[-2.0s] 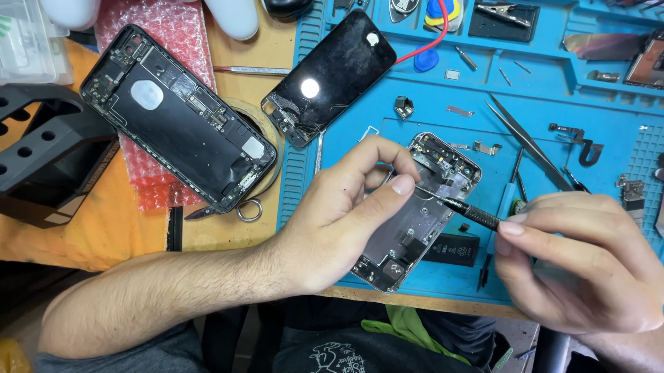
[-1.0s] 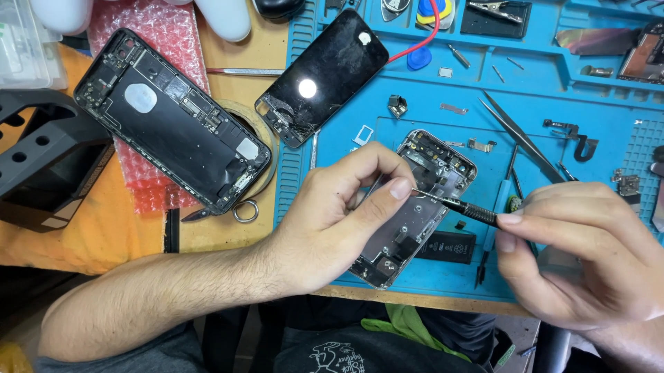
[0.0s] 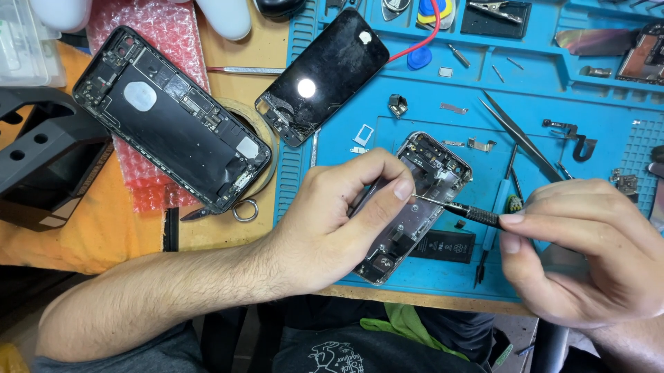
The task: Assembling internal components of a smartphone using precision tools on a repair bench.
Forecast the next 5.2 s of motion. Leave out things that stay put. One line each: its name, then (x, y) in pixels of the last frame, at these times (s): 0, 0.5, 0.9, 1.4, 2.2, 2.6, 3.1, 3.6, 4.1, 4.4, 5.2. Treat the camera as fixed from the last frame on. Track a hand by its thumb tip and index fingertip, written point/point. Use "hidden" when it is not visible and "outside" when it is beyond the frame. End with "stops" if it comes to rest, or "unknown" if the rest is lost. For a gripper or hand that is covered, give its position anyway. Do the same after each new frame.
silver phone housing: (409, 208) (407, 205) (404, 200) (407, 196) (406, 208) (407, 212) (403, 222) (401, 228) (402, 227) (407, 228) (413, 274)
black precision screwdriver: (486, 218) (485, 219) (490, 220) (542, 200) (553, 204) (566, 203) (578, 197) (581, 194) (582, 191) (585, 187) (509, 170)
left hand: (408, 185)/(406, 203) (405, 188)/(402, 202) (396, 176)/(409, 190) (380, 164)/(397, 119) (379, 167)/(408, 147) (380, 181)/(406, 145) (387, 194)/(409, 158) (387, 196)/(411, 163) (387, 197)/(410, 160) (385, 192)/(418, 162) (402, 243)/(425, 246)
right hand: (505, 225)/(513, 216) (503, 225)/(505, 213) (512, 233)/(518, 214) (542, 215)/(545, 197) (559, 218)/(557, 194) (577, 224)/(572, 197) (578, 222)/(569, 192) (598, 221)/(584, 185) (604, 218)/(589, 182) (608, 215)/(590, 179) (495, 206)/(498, 183)

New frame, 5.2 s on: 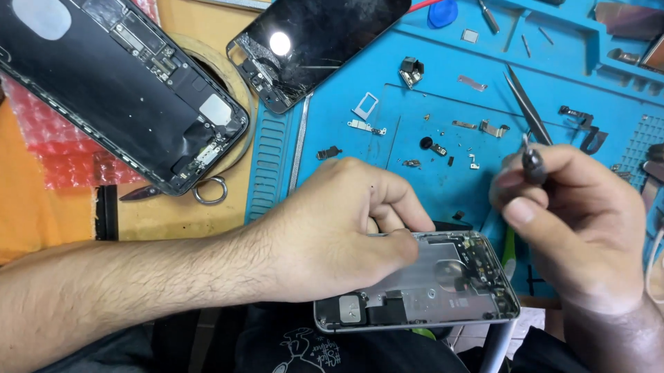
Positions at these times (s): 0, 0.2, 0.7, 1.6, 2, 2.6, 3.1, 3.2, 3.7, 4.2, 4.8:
silver phone housing: (415, 281) (410, 292) (417, 309) (412, 302) (405, 300) (404, 290) (404, 288) (404, 290) (400, 304) (400, 305) (388, 303)
black precision screwdriver: (532, 166) (556, 164) (519, 188) (568, 169) (584, 173) (627, 209) (626, 204) (613, 196) (570, 164) (573, 169) (579, 190)
left hand: (405, 245)/(429, 248) (398, 255)/(426, 276) (404, 267)/(428, 244) (403, 255)/(436, 241) (406, 248)/(438, 264) (414, 247)/(397, 274) (427, 248)/(387, 272) (419, 247)/(382, 273) (423, 249)/(391, 276) (411, 250)/(392, 275) (405, 267)/(392, 288)
right hand: (512, 206)/(515, 178) (461, 246)/(519, 225) (441, 272)/(520, 247) (460, 257)/(539, 246) (462, 255)/(545, 239) (479, 280)/(578, 258) (480, 272)/(582, 257) (473, 268)/(573, 250) (455, 260)/(530, 237) (453, 261)/(530, 237) (458, 273)/(535, 248)

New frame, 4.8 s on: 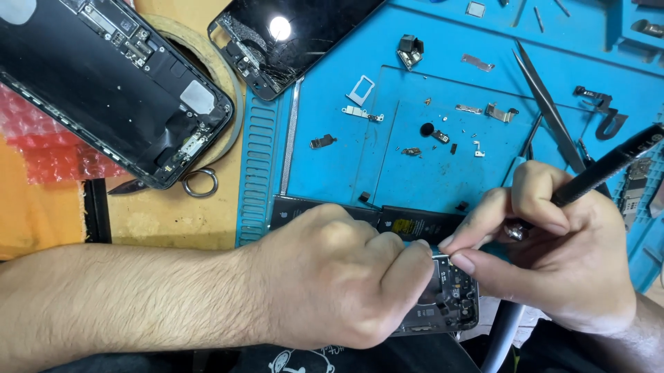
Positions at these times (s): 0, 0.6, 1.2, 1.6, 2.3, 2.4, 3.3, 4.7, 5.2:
silver phone housing: (386, 295) (392, 295) (386, 266) (393, 239) (376, 235) (374, 235) (374, 230) (373, 224) (373, 224)
black precision screwdriver: (598, 173) (608, 170) outside outside (577, 84) (568, 90) outside (496, 150) (510, 138)
thin metal strip bracket: (468, 109) (468, 109) (468, 109) (468, 109) (468, 110) (466, 110) (464, 173) (457, 179) (457, 179)
left hand: (404, 257)/(390, 279) (409, 247)/(374, 277) (417, 245)/(380, 259) (410, 213)/(396, 221) (368, 207)/(367, 241) (373, 209)/(367, 240) (392, 202)/(363, 217) (410, 127)/(379, 162) (346, 120)/(365, 157)
right hand: (461, 263)/(546, 237) (464, 257)/(552, 234) (551, 185)/(626, 209) (558, 106)/(660, 161) (487, 120)/(549, 121) (490, 114)/(546, 118) (481, 181)/(588, 162) (495, 150)/(491, 143) (517, 137)/(512, 128)

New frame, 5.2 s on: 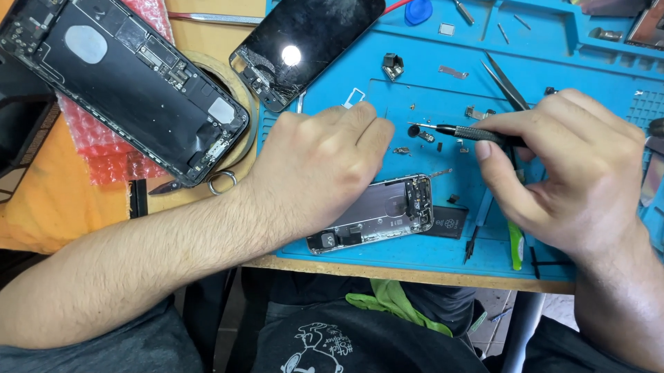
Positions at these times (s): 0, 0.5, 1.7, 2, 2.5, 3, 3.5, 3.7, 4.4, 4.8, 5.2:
silver phone housing: (368, 216) (368, 216) (387, 166) (389, 171) (389, 171) (390, 171) (392, 176) (395, 180) (396, 190) stops
black precision screwdriver: (479, 135) (498, 129) (444, 175) (447, 171) (446, 168) (446, 168) (447, 167) (445, 170) (451, 182) stops
left hand: (339, 126)/(356, 156) (364, 166)/(364, 198) (360, 120)/(359, 134) (369, 130)/(362, 143) (367, 130)/(360, 143) (367, 128)/(360, 141) (367, 134)/(364, 148) (371, 137)/(368, 151) (373, 148)/(368, 162) stops
right hand: (484, 134)/(481, 126) (505, 135)/(501, 123) (467, 195)/(461, 171) (469, 186)/(461, 165) (468, 183)/(460, 164) (467, 183)/(459, 163) (456, 184)/(463, 173) (466, 188)/(465, 170) (470, 183)/(504, 156) (464, 188)/(499, 156) (468, 189)/(510, 159)

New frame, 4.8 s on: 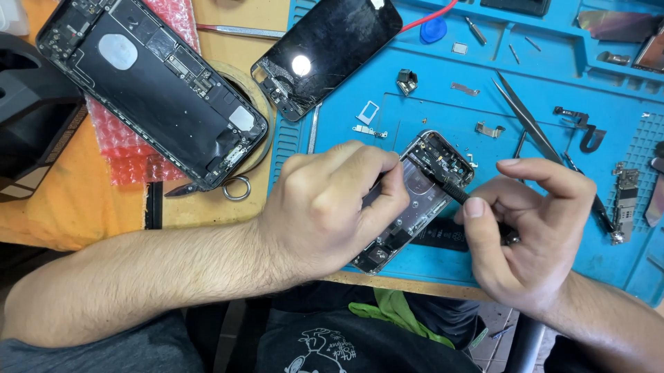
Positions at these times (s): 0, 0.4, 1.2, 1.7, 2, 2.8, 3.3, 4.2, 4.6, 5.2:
silver phone housing: (409, 201) (408, 202) (411, 202) (410, 202) (407, 196) (375, 204) (368, 197) stops
black precision screwdriver: (461, 197) (461, 195) (462, 196) (459, 195) (459, 197) (502, 160) (473, 182) (491, 184) (506, 166) (494, 183)
left hand: (387, 161)/(384, 174) (388, 162)/(384, 176) (389, 160)/(387, 174) (389, 160)/(385, 174) (385, 155)/(384, 167) (392, 162)/(368, 176) (350, 166)/(365, 178) (381, 176)/(361, 216) (376, 176)/(359, 217) (372, 158)/(360, 201)
right hand: (475, 201)/(510, 172) (478, 202)/(521, 175) (459, 202)/(514, 175) (475, 199)/(483, 180) (470, 203)/(489, 181) (502, 168)/(499, 143) (470, 173)/(464, 169) (482, 187)/(481, 166) (503, 176)/(502, 152) (457, 188)/(458, 184)

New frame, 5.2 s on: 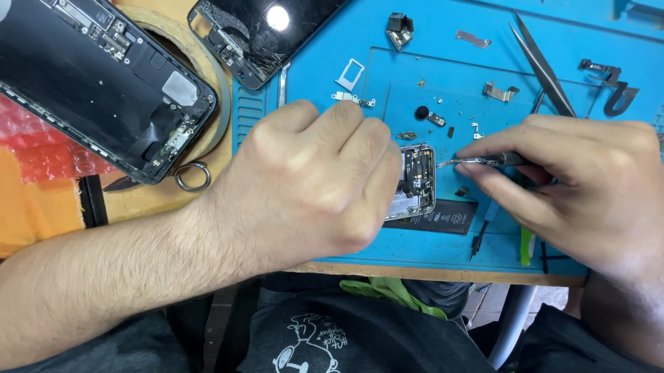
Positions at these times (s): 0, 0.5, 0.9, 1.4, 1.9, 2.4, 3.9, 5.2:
silver phone housing: (358, 189) (356, 190) (354, 190) (354, 190) (354, 190) (354, 190) (364, 189) (380, 180)
black precision screwdriver: (508, 160) (500, 159) (514, 186) (485, 298) (494, 305) (507, 300) (588, 195) (569, 164)
thin metal strip bracket: (449, 164) (447, 168) (456, 180) (451, 236) (455, 240) (453, 241) (494, 168) (482, 151)
left hand: (359, 136)/(346, 191) (319, 120)/(336, 161) (400, 137)/(379, 181) (436, 211)/(403, 234) (450, 228)/(411, 239) (445, 238)/(408, 239) (430, 231)/(406, 168) (393, 212)/(361, 164)
right hand: (463, 165)/(464, 161) (466, 168)/(477, 162) (463, 166)/(477, 180) (486, 246)/(471, 237) (474, 249)/(474, 244) (469, 246)/(479, 224) (488, 170)/(517, 158) (484, 159)/(500, 148)

